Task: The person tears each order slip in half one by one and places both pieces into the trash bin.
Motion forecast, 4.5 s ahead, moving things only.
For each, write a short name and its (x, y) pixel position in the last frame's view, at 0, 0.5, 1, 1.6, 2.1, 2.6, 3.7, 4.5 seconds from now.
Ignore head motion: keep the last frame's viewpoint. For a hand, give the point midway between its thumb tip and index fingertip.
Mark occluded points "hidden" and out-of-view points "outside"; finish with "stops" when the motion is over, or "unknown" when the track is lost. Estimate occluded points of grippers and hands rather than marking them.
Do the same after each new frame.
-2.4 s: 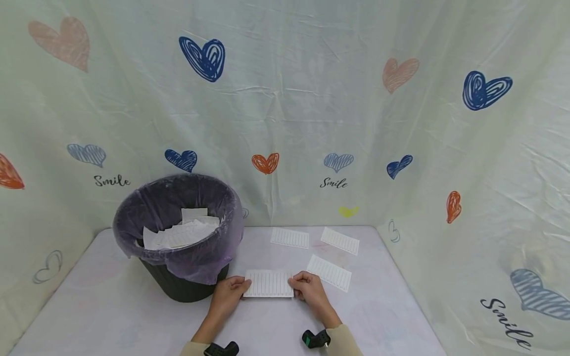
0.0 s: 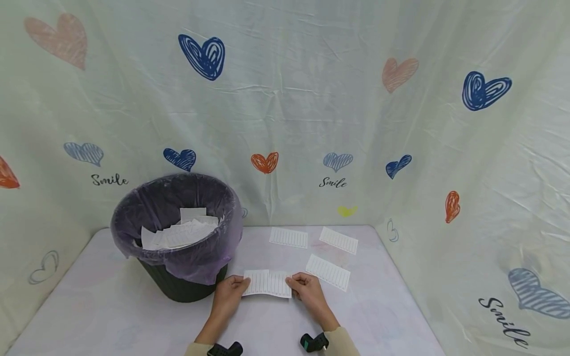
white order slip: (267, 283) (267, 282) (267, 282) (267, 281) (265, 279) (265, 281) (254, 279) (252, 278)

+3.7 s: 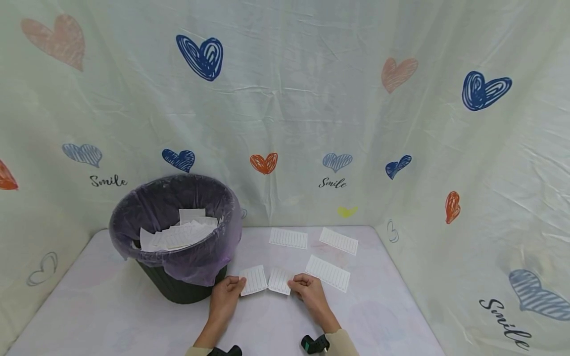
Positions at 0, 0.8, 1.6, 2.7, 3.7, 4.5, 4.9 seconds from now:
white order slip: (254, 280) (251, 279) (256, 280) (267, 268) (199, 237) (157, 221) (154, 219)
torn half of white order slip: (281, 282) (282, 279) (283, 276) (287, 250) (255, 224) (222, 208) (209, 200)
left hand: (239, 283) (237, 283) (241, 280) (254, 265) (176, 237) (129, 220) (127, 215)
right hand: (286, 286) (287, 284) (286, 281) (292, 254) (261, 226) (229, 209) (219, 197)

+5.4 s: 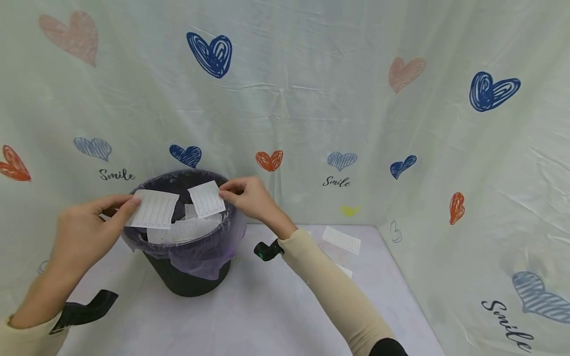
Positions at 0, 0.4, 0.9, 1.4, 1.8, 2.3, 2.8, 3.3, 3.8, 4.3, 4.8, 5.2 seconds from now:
white order slip: (153, 210) (155, 203) (160, 202) (162, 202) hidden hidden hidden hidden hidden hidden hidden hidden
torn half of white order slip: (207, 199) (203, 212) hidden hidden hidden hidden hidden hidden hidden hidden hidden hidden
white order slip: (337, 270) (337, 270) (337, 270) (337, 270) (337, 270) (337, 270) (337, 270) (337, 270) (329, 267) (327, 266) (317, 273) (304, 281)
left hand: (126, 202) (128, 195) (136, 194) (138, 193) (146, 198) (191, 218) (242, 244) (269, 265) (279, 281) (280, 288) (279, 290) (276, 290)
right hand: (213, 194) (207, 202) (207, 201) (227, 194) (250, 205) (273, 221) (300, 242) (325, 258) (337, 265) (334, 272) (324, 275) (309, 278)

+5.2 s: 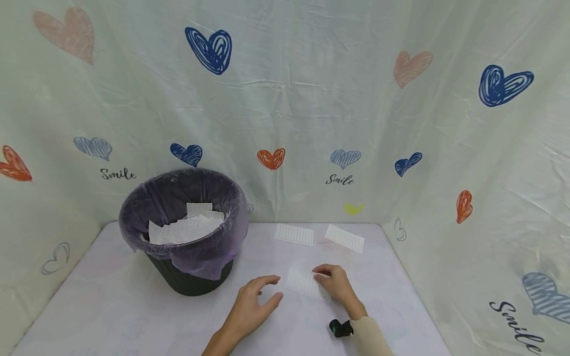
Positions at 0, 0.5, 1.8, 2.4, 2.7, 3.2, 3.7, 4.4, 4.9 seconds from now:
white order slip: (306, 283) (293, 295) (279, 305) (279, 307) (279, 307) (280, 306) (283, 299) stops
left hand: (279, 290) (275, 289) (273, 296) (272, 298) (271, 298) (271, 295) (262, 290) (257, 287) (256, 287)
right hand: (312, 278) (294, 287) (275, 295) (274, 298) (273, 298) (277, 294) (290, 284) (295, 285) (295, 285)

